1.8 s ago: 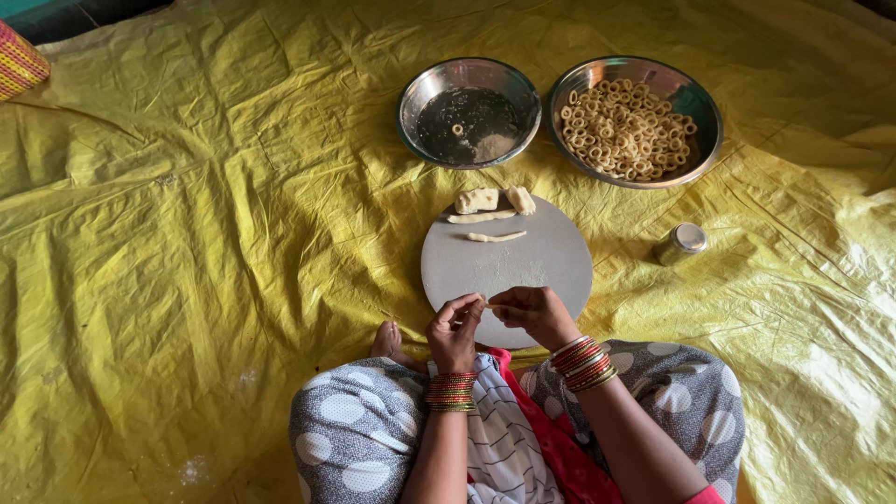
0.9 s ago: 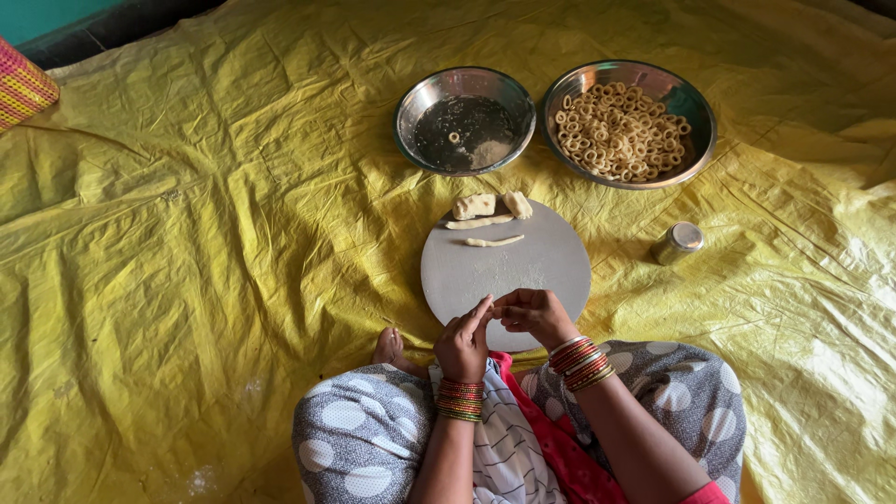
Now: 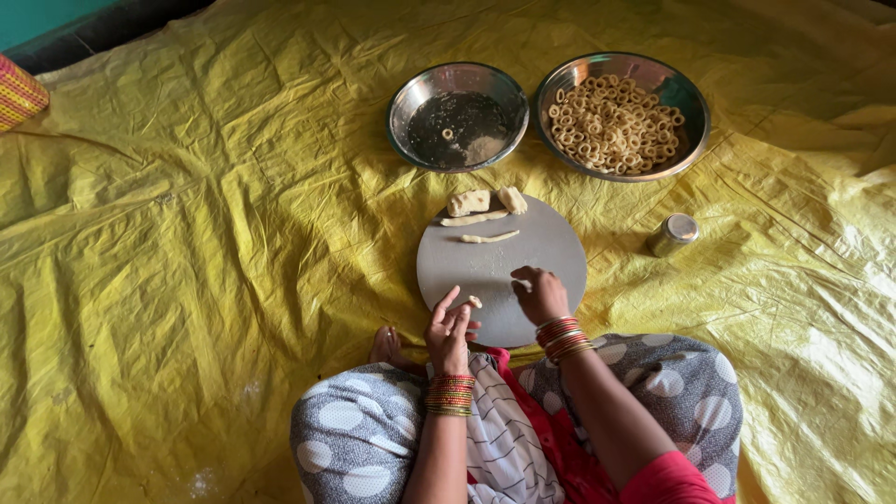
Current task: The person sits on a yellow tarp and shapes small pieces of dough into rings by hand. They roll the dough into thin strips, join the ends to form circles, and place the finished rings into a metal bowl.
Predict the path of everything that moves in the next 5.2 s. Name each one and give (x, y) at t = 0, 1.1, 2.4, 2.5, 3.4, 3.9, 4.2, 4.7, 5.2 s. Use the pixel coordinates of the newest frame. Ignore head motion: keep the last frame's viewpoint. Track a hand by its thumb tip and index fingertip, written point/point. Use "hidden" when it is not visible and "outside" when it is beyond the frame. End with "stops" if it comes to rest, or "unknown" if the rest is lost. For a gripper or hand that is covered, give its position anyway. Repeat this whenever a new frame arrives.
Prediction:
left hand: (466, 305)/(455, 288) (464, 305)/(457, 287) (449, 308)/(443, 297) (452, 307)/(447, 297) (462, 303)/(460, 294) (460, 302)/(452, 293) (450, 297)/(450, 291) (450, 299)/(449, 292) (468, 306)/(456, 293)
right hand: (514, 282)/(511, 274) (499, 286)/(497, 280) (470, 299)/(468, 293) (469, 304)/(465, 296) (476, 296)/(468, 293) (473, 300)/(466, 297) (474, 301)/(468, 296) stops

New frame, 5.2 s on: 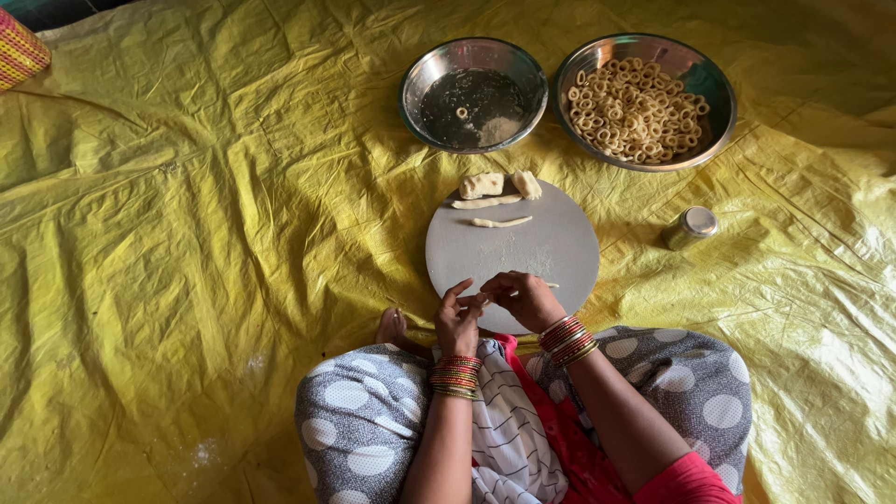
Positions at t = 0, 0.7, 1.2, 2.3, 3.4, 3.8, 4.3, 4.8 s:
thin dough strip shaped into a ring: (552, 286) (552, 286) (552, 286) (553, 284) (532, 264) stops
left hand: (483, 296)/(471, 282) (469, 294)/(464, 286) (473, 299)/(470, 292) (275, 503)/(260, 495) (470, 385)/(494, 356) (489, 449)/(494, 399) (404, 361)/(409, 336) (468, 360)/(469, 345)
right hand: (492, 297)/(485, 288) (622, 199)/(625, 190) (522, 269)/(530, 254) (552, 265)/(547, 260) outside outside outside (651, 363)/(649, 343)

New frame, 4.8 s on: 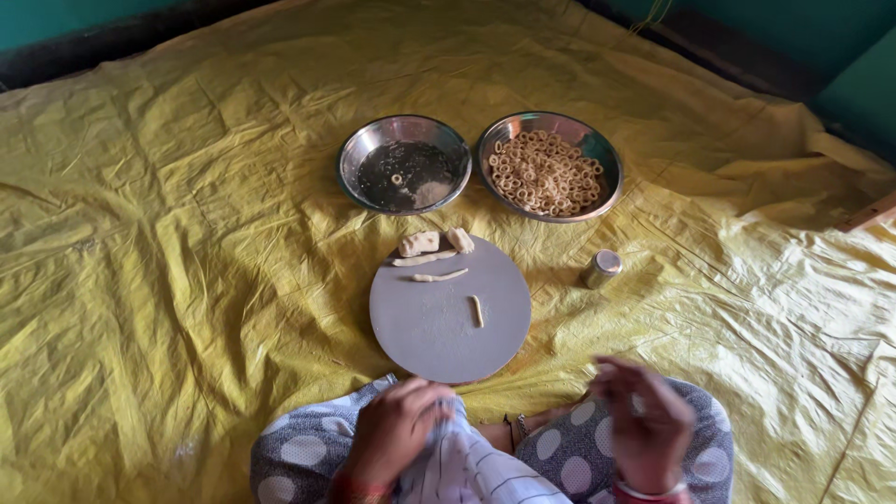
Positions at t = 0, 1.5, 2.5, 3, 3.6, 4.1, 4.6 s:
thin dough strip shaped into a ring: (477, 311) (469, 304) (462, 307) (448, 304) stops
left hand: (449, 410)/(447, 396) (423, 303)/(423, 308) (447, 316)/(450, 313) (435, 304)/(436, 295) (441, 304)/(439, 293) (441, 303)/(439, 291) (447, 309)/(444, 289)
right hand: (610, 381)/(605, 363) (468, 307)/(482, 299) (467, 292)/(464, 289) (460, 305)/(460, 304) stops

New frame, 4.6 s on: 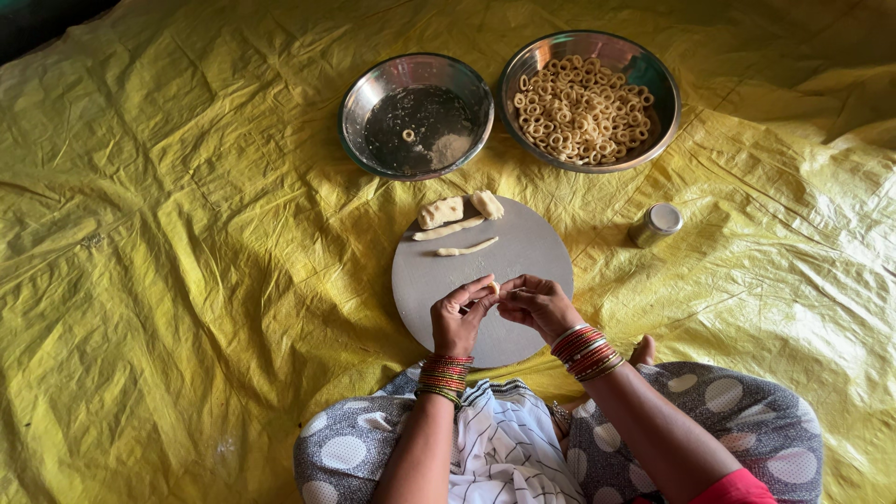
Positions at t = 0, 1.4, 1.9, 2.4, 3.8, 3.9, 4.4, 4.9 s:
left hand: (496, 299)/(491, 275) (485, 289)/(477, 266) (492, 293)/(481, 270) (490, 292)/(486, 271) stops

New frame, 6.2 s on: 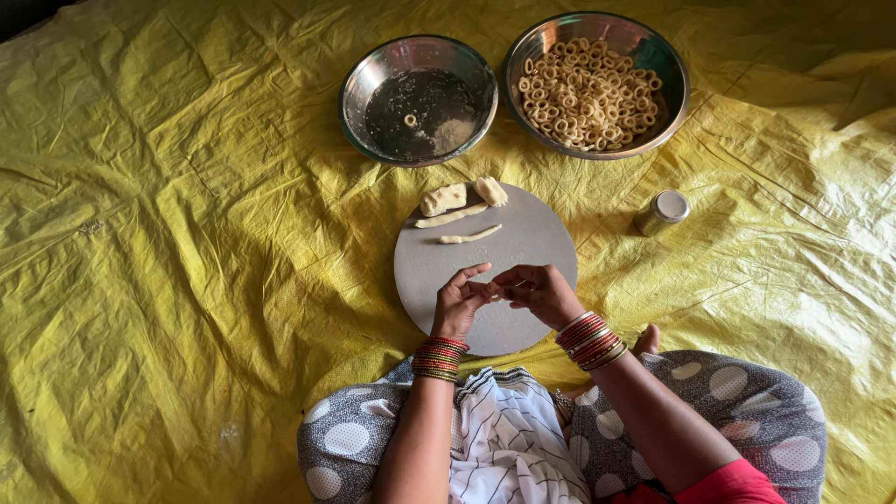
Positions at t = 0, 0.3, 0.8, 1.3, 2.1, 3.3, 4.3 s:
thin dough strip shaped into a ring: (497, 293) (499, 291) (653, 71) hidden hidden hidden hidden
long dough strip: (470, 237) (470, 237) (470, 237) (481, 241) (500, 288) (501, 314) (501, 314)
left hand: (493, 287)/(489, 268) (490, 274)/(485, 269) (467, 267)/(463, 263) (435, 276)/(436, 264) (486, 285)/(482, 267) (435, 226)/(406, 229) (423, 273)/(420, 266)
right hand: (502, 290)/(496, 284) (507, 291)/(502, 285) (583, 136)/(600, 104) (490, 247)/(489, 232) (521, 295)/(519, 283) (520, 274)/(516, 254) (497, 265)/(539, 217)

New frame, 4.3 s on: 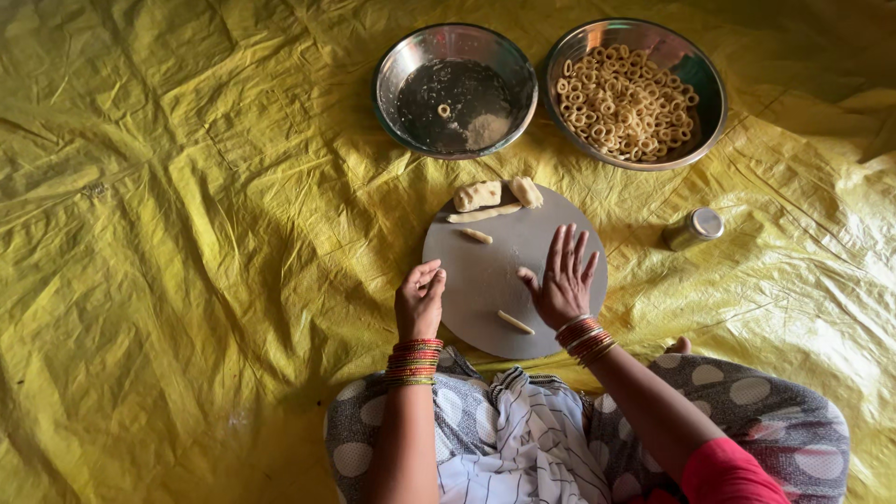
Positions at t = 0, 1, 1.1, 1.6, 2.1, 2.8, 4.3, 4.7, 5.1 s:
long dough strip: (515, 322) hidden hidden hidden hidden hidden (559, 270) (552, 313) hidden
left hand: (441, 269)/(438, 261) (440, 274)/(438, 268) (439, 274)/(438, 269) (433, 268)/(434, 271) (434, 264)/(437, 269) (438, 264)/(442, 271) (442, 264)/(449, 271) stops
right hand: (516, 269)/(563, 226) (480, 291)/(513, 248) (504, 268)/(547, 228) (515, 262)/(557, 228) (501, 277)/(537, 236) (526, 259)/(570, 221) (563, 287)/(571, 273) (555, 283)/(573, 291) (507, 278)/(535, 232)

